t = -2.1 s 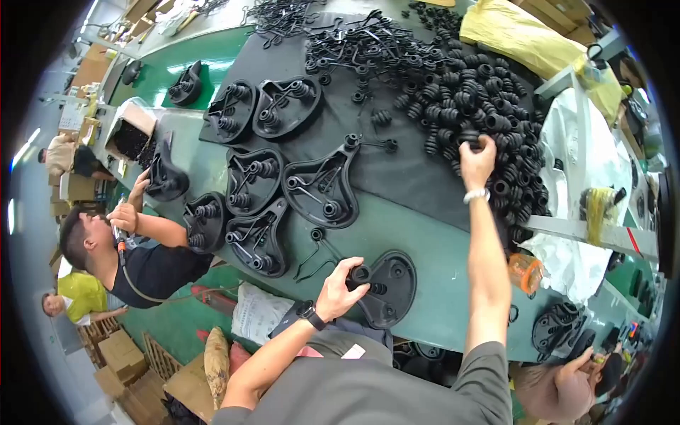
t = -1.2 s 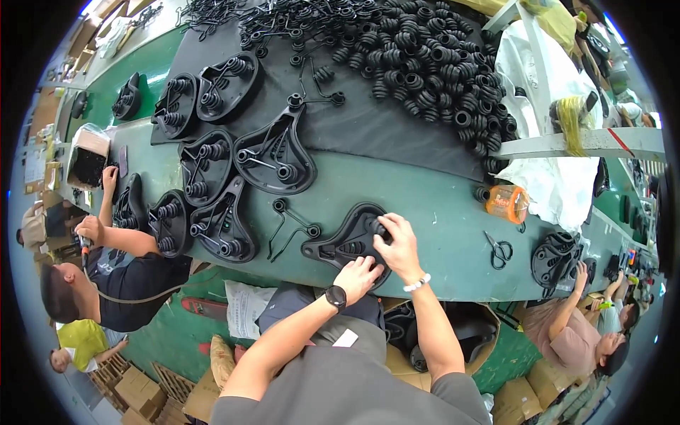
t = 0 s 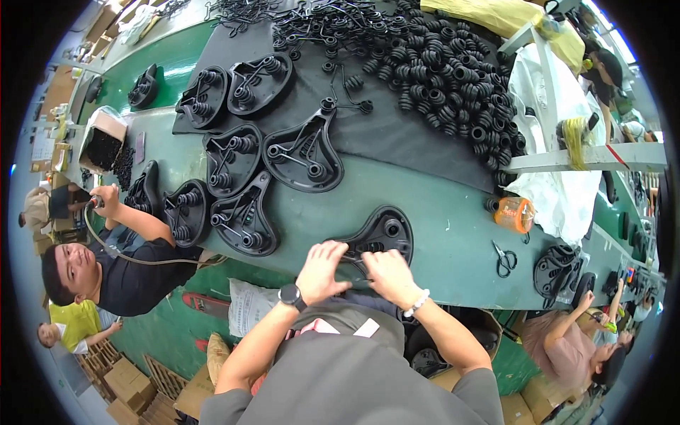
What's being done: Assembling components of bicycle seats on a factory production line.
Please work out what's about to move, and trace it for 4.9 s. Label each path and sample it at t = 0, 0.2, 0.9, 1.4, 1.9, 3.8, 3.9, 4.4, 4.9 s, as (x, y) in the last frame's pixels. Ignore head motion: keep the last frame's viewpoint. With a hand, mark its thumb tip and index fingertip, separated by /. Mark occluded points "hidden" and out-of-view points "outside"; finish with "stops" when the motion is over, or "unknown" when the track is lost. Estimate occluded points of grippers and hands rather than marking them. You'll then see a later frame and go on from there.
black bicycle saddle: (377, 240) (376, 243) (392, 241) (382, 250) (385, 243) (200, 164) (173, 168) (174, 158) (184, 143)
black wire saddle rail: (354, 258) (374, 254) (390, 245) (378, 257) hidden (203, 167) (175, 170) (179, 156) (187, 142)
black ribbed rubber spring: hidden hidden hidden hidden hidden (218, 202) (189, 194) (194, 166) (202, 158)
black ribbed rubber spring: (392, 227) (392, 227) hidden hidden hidden (222, 147) (190, 141) (188, 132) (198, 122)
left hand: (346, 280)/(346, 247) (339, 265)/(339, 233) (361, 252)/(359, 216) (386, 223)/(385, 211) (397, 245)/(375, 217) (193, 176)/(192, 163) (178, 168)/(183, 159) (172, 161)/(190, 161) (180, 150)/(189, 159)
right hand: (369, 278)/(366, 259) (377, 268)/(378, 253) (373, 273)/(391, 252) (366, 269)/(374, 257) (377, 273)/(404, 250) (227, 185)/(265, 168) (222, 184)/(250, 162) (272, 236)/(281, 228) (262, 255)/(275, 240)

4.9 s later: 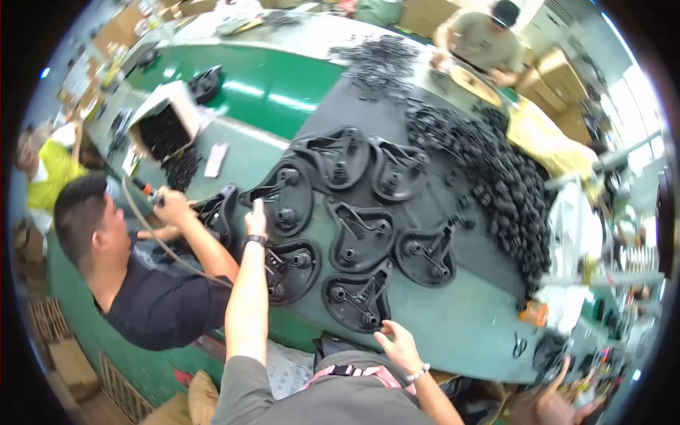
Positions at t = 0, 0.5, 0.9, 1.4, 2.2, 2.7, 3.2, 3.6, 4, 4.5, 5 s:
black bicycle saddle: (424, 381) (424, 381) (424, 381) (417, 377) (445, 317) (436, 333) (416, 326) (413, 323) (398, 318) (410, 320) (402, 320)
black bicycle saddle: (393, 410) (393, 410) (393, 410) (393, 410) (371, 405) (402, 405) (477, 357) (474, 335) (467, 318) stops
black wire saddle rail: (282, 197) hidden hidden hidden hidden hidden hidden (293, 207) stops
left hand: (260, 199)/(260, 210) (387, 355)/(384, 354) (406, 378)/(405, 376) (407, 388)/(410, 386) (448, 327)/(444, 321) (410, 361)/(402, 353) (400, 312)/(397, 301) (388, 316)/(387, 308) (380, 318)/(377, 306) (433, 315)/(430, 307) (465, 289)/(458, 282)
right hand: (373, 332)/(381, 319) (405, 356)/(392, 362) (393, 397)/(392, 402) (402, 383)/(403, 387) (381, 412)/(376, 420) (400, 419)/(398, 423) (473, 373)/(475, 371) (481, 349)/(485, 344) (481, 318)/(487, 314) (508, 260)/(515, 251) (469, 298)/(478, 287)

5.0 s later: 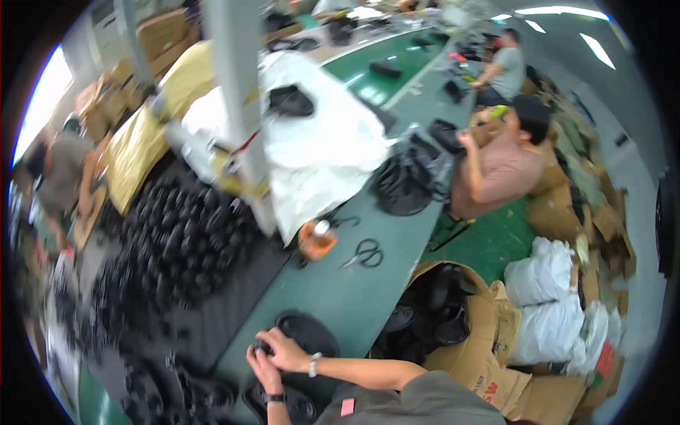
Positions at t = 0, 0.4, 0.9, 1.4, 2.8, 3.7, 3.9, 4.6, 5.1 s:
black bicycle saddle: (287, 404) (287, 404) (287, 404) (287, 404) (287, 404) (278, 392) (279, 391) (289, 387) (294, 387)
black bicycle saddle: (308, 335) (308, 335) (308, 335) (300, 338) (295, 353) stops
black wire saddle rail: (170, 334) (170, 334) (170, 334) (170, 334) (170, 334) (170, 334) (170, 334) (170, 334) (211, 331)
black ribbed rubber spring: (260, 347) (277, 379) (306, 360) hidden (325, 353) stops
black ribbed rubber spring: (266, 345) (302, 350) (297, 324) stops
black ribbed rubber spring: hidden hidden hidden hidden (266, 384) (300, 402) (303, 401) (296, 405) (296, 405)
black ribbed rubber spring: (306, 255) (306, 255) (306, 255) (306, 255) (282, 242) (261, 385) (262, 384) (259, 392) (259, 392)
left hand: (256, 350)/(252, 344) (258, 376)/(277, 368) (304, 354)/(302, 351) (342, 348)/(333, 341) (264, 383)/(261, 374) (314, 397)/(292, 391) (314, 396)/(294, 389) (271, 398)/(256, 401) (273, 398)/(263, 401)
right hand: (265, 353)/(259, 334) (314, 341)/(305, 336) (308, 325)/(300, 311) (313, 332)/(300, 311) (280, 246)/(280, 236) (278, 383)/(255, 377) (276, 381)/(256, 375) (213, 350)/(199, 337) (214, 317)/(215, 319)

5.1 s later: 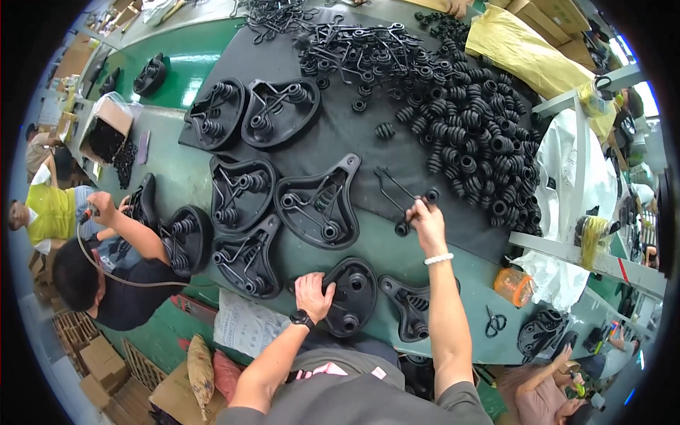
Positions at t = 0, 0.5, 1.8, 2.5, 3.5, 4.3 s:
black bicycle saddle: (346, 295) (348, 295) (336, 290) (344, 293) (200, 226) (191, 168)
black wire saddle rail: (404, 202) (420, 214) (338, 293) (347, 298) (189, 226) (183, 170)
left hand: (333, 285)/(323, 274) (318, 290)/(315, 273) (369, 285)/(354, 261) (366, 291)/(341, 251) (177, 243)/(155, 210) (212, 298)/(207, 291)
right hand: (417, 199)/(413, 200) (415, 217)/(428, 198) (345, 325)/(367, 306) (343, 323)/(377, 301) (254, 240)/(260, 223) (192, 184)/(221, 161)

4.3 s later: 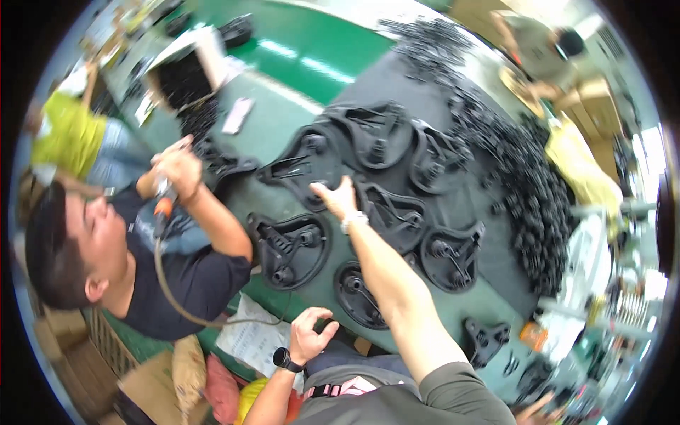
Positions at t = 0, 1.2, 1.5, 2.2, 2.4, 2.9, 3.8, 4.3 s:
black bicycle saddle: (486, 340) (436, 322) (448, 327) (451, 328) (445, 329) (441, 330) (436, 331) (441, 326)
black wire saddle rail: hidden hidden hidden (521, 156) (520, 174) (491, 308) (454, 325) (429, 334)
left hand: (335, 325)/(327, 316) (418, 324)/(404, 303) (421, 326)/(425, 307) (421, 328)/(430, 307) (415, 327)/(424, 306) (407, 335)/(418, 312) (400, 338)/(409, 316) (401, 339)/(410, 317)
right hand: (312, 188)/(343, 175) (468, 313)/(467, 313) (515, 177)/(524, 170) (519, 161)/(522, 164) (517, 187)/(519, 189) (491, 323)/(492, 323) (472, 348)/(482, 335) (418, 342)/(422, 329)

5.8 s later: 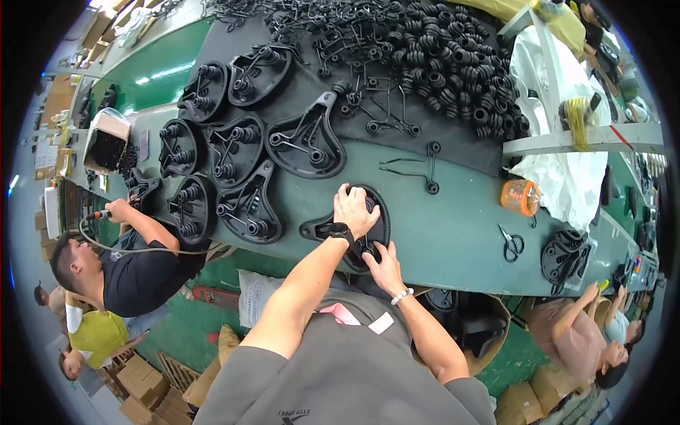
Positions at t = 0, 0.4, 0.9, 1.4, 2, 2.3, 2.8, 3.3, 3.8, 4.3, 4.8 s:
black bicycle saddle: (353, 227) (355, 240) (346, 236) (327, 220) (157, 172) (175, 146) (178, 154) (170, 151) hidden hidden hidden
black wire saddle rail: (355, 227) (355, 242) (345, 237) (321, 220) (155, 171) (171, 142) (175, 152) (167, 149) hidden hidden hidden
black ribbed rubber spring: hidden hidden (362, 258) (278, 219) (195, 177) (166, 162) (168, 170) (158, 166) hidden hidden hidden
black ribbed rubber spring: hidden hidden (365, 215) (364, 221) (174, 160) (189, 132) (189, 144) (176, 141) hidden hidden hidden
left hand: (375, 207)/(363, 194) (384, 222)/(364, 190) (356, 234)/(334, 240) (339, 231)/(319, 206) (153, 186)/(145, 184) (194, 256)/(189, 253) (209, 262)/(206, 259) (266, 252)/(265, 244) (335, 317)/(339, 310) (427, 289)/(421, 272) (429, 277)/(424, 272)
right hand: (365, 259)/(378, 246) (374, 248)/(401, 225) (366, 222)/(390, 203) (396, 233)/(411, 218) (229, 165)/(234, 164) (201, 149)/(206, 150) (202, 159)/(205, 165) (321, 225)/(327, 219) (379, 324)/(381, 326) (382, 312)/(371, 318) (379, 310)/(375, 309)

